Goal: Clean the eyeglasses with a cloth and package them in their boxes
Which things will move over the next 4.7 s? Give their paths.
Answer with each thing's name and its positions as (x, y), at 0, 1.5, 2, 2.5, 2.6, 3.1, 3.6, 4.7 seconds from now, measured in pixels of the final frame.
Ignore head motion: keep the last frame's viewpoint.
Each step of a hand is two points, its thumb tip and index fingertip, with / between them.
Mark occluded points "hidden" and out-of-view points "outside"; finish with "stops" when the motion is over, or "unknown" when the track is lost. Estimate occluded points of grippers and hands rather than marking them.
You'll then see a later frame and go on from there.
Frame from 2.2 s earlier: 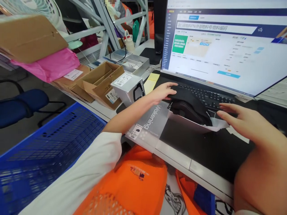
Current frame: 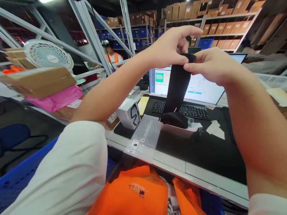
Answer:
black fabric glasses pouch: (178, 84) (205, 94) (191, 71) (152, 7) (147, 14) (117, 11) (119, 31) (121, 46)
frosted Wakening plastic bag: (144, 136) (145, 137) (145, 109) (139, 110) (136, 110) (136, 109) (133, 110) (137, 113)
left hand: (185, 61)/(200, 36) (155, 116)/(153, 116) (152, 98)/(144, 101) (148, 102)/(138, 101) (145, 99)/(134, 99) (138, 99)/(130, 99) (136, 100)/(129, 101) (140, 105)/(134, 104)
right hand: (184, 67)/(189, 72) (212, 77)/(223, 85) unknown

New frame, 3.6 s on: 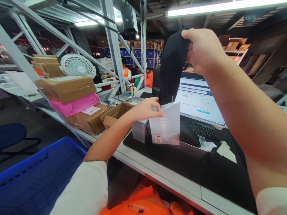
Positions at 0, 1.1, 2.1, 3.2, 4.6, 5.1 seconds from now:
black fabric glasses pouch: (172, 67) (174, 77) (165, 81) (165, 97) (248, 109) (253, 105)
frosted Wakening plastic bag: (165, 125) (167, 128) (166, 128) (167, 130) (241, 96) (230, 91)
left hand: (164, 115)/(157, 115) (167, 120)/(160, 119) (165, 118)/(159, 118) (166, 117)/(159, 114) (187, 113)/(191, 114) (188, 99)/(194, 96)
right hand: (182, 37)/(183, 38) (179, 49)/(186, 53) (170, 55)/(171, 56) (171, 78)/(181, 81) unknown

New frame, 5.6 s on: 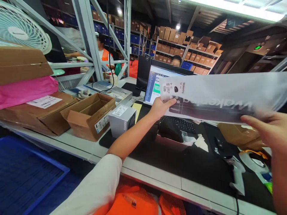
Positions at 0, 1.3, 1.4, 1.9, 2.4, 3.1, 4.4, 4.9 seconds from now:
black fabric glasses pouch: (211, 112) (191, 119) (193, 120) (197, 117) (199, 130) (211, 132) (209, 103) (196, 114)
frosted Wakening plastic bag: (213, 98) (210, 108) (211, 108) (209, 106) (204, 121) (217, 117) (207, 87) (196, 101)
left hand: (177, 100)/(175, 97) (204, 101)/(206, 98) (206, 100)/(210, 96) (201, 94)/(199, 91) (180, 105)/(177, 105) (170, 107)/(172, 107) (165, 104)/(173, 103) (171, 104)/(174, 104)
right hand: (237, 121)/(238, 126) (202, 145)/(198, 137) (202, 148)/(199, 137) (211, 142)/(215, 135) (222, 137)/(222, 134) (248, 132)/(245, 123) unknown

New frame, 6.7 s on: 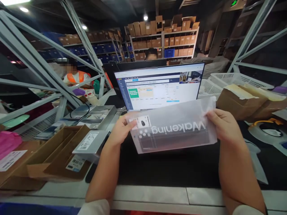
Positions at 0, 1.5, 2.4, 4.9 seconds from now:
black fabric glasses pouch: (175, 139) (178, 150) (193, 115) hidden
frosted Wakening plastic bag: (174, 127) (172, 141) (187, 103) hidden
left hand: (139, 122)/(139, 116) (168, 116)/(160, 125) (163, 133)/(163, 130) (131, 180)/(132, 181)
right hand: (206, 112)/(202, 119) (200, 132)/(196, 132) (200, 106)/(199, 106) unknown

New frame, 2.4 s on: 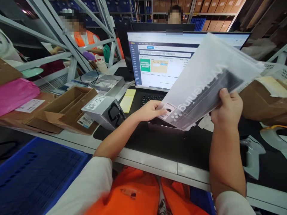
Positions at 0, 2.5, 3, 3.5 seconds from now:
black fabric glasses pouch: (209, 99) hidden hidden (200, 120)
frosted Wakening plastic bag: (207, 84) hidden hidden (185, 116)
left hand: (169, 111)/(168, 109) (129, 145)/(131, 146) (132, 147)/(135, 147) (181, 117)/(184, 113)

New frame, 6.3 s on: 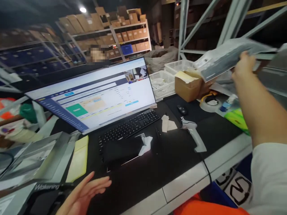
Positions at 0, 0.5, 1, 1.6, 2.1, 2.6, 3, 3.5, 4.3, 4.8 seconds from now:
black glasses case: (122, 150) (122, 150) (123, 152) (123, 151) (123, 151) (83, 169) (122, 210) (133, 179) (135, 172) (140, 167)
white wrapping tissue: (146, 145) (146, 145) (146, 145) (149, 111) (155, 150) (160, 142) (156, 140) (159, 143) (159, 173) (169, 174)
silver inner box tray: (127, 161) (127, 161) (127, 161) (127, 161) (128, 164) (133, 148) (127, 148) (126, 146) stops

